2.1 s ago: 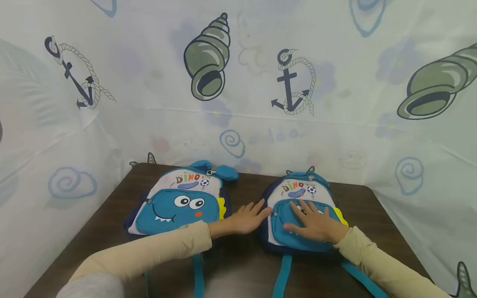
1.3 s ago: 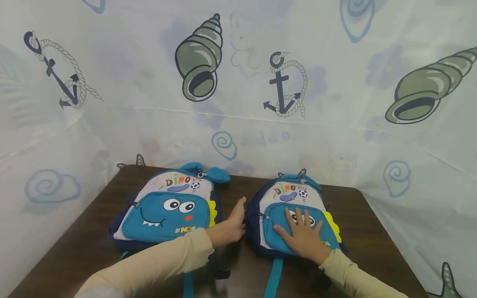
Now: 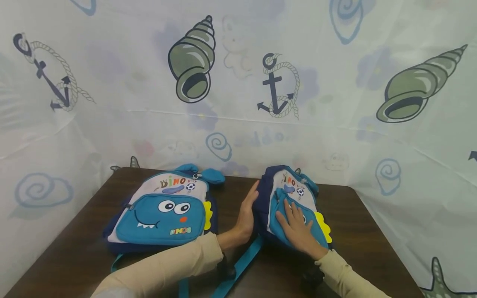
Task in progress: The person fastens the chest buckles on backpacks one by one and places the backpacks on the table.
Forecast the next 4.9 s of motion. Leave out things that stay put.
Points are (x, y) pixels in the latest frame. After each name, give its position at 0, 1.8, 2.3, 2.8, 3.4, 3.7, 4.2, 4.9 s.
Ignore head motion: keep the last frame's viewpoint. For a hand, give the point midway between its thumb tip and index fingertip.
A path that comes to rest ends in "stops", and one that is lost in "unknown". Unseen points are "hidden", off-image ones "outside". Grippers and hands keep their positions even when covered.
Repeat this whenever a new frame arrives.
blue dinosaur backpack: (291, 211) (303, 201) (311, 200) stops
left hand: (252, 186) (303, 166) (309, 176) (303, 175) (301, 175) (301, 175) (302, 177) (291, 172)

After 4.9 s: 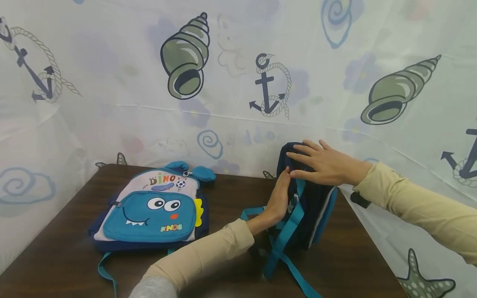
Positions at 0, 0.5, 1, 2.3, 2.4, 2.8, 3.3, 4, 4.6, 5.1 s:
blue dinosaur backpack: (304, 197) (303, 197) (303, 197) (316, 195) (315, 195) (306, 197) (295, 204) (278, 208) stops
left hand: (281, 170) (259, 170) (263, 182) unknown

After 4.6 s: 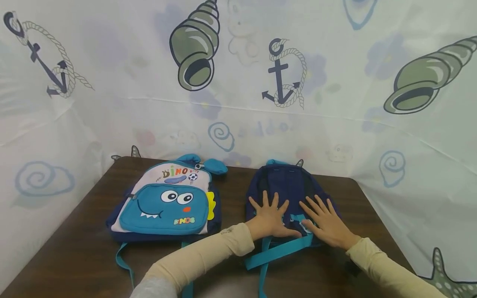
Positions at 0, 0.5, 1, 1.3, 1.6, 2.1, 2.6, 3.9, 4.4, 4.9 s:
right hand: (295, 213) (292, 212) (286, 213) (284, 216) (284, 216) (285, 215) (286, 216) (302, 202) (300, 203) (296, 207)

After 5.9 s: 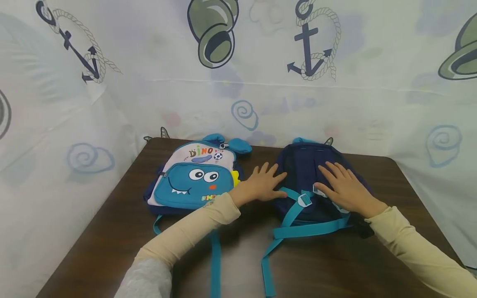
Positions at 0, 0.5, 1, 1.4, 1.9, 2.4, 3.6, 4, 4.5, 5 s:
blue dinosaur backpack with pouch: (195, 178) (195, 178) (195, 178) (195, 178) (195, 178) (195, 178) (204, 176) (206, 175) (206, 175) (206, 170)
left hand: (281, 183) (264, 178) (246, 177) (230, 176) (200, 178) (163, 175) (145, 176) (145, 175) (154, 176) (154, 168)
right hand: (311, 177) (298, 174) (282, 172) (263, 171) (230, 175) (189, 176) unknown

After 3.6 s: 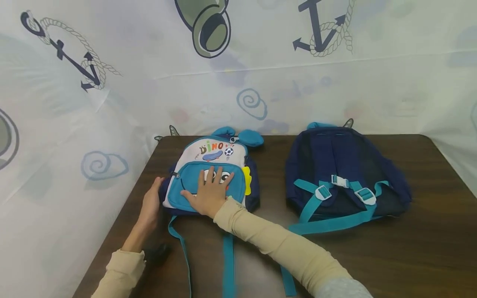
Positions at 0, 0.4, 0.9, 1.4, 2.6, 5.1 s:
blue dinosaur backpack with pouch: (210, 176) (210, 176) (210, 176) (209, 172) (211, 160) (240, 164)
left hand: (154, 178) (153, 177) (161, 178) (160, 171) (182, 122) (218, 151)

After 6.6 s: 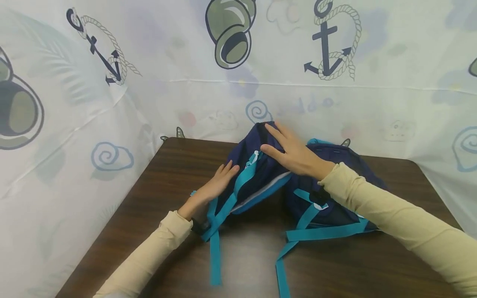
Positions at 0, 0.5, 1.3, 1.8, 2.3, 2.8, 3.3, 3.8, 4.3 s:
blue dinosaur backpack with pouch: (253, 171) (236, 176) (232, 178) stops
left hand: (230, 163) (221, 170) (225, 184) unknown
right hand: (258, 137) (248, 165) (227, 179) unknown

